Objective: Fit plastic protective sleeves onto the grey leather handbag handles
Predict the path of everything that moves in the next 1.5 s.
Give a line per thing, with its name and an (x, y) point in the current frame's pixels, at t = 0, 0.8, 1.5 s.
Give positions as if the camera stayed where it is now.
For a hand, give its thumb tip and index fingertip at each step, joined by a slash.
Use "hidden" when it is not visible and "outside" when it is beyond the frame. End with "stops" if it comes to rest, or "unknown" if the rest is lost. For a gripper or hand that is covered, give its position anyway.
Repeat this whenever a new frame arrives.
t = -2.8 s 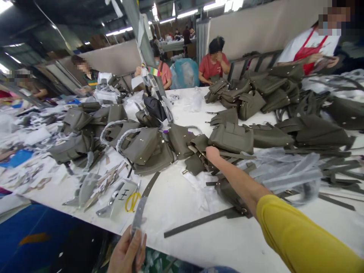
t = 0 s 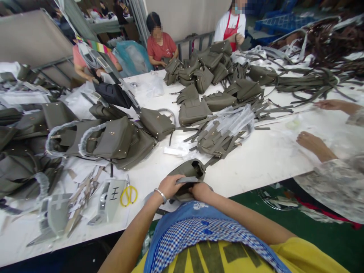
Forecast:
left hand: (184, 182)/(187, 179) (175, 185)/(176, 183) (188, 181)/(185, 191)
right hand: (189, 192)/(187, 193) (209, 169)/(206, 169) (204, 170)/(201, 168)

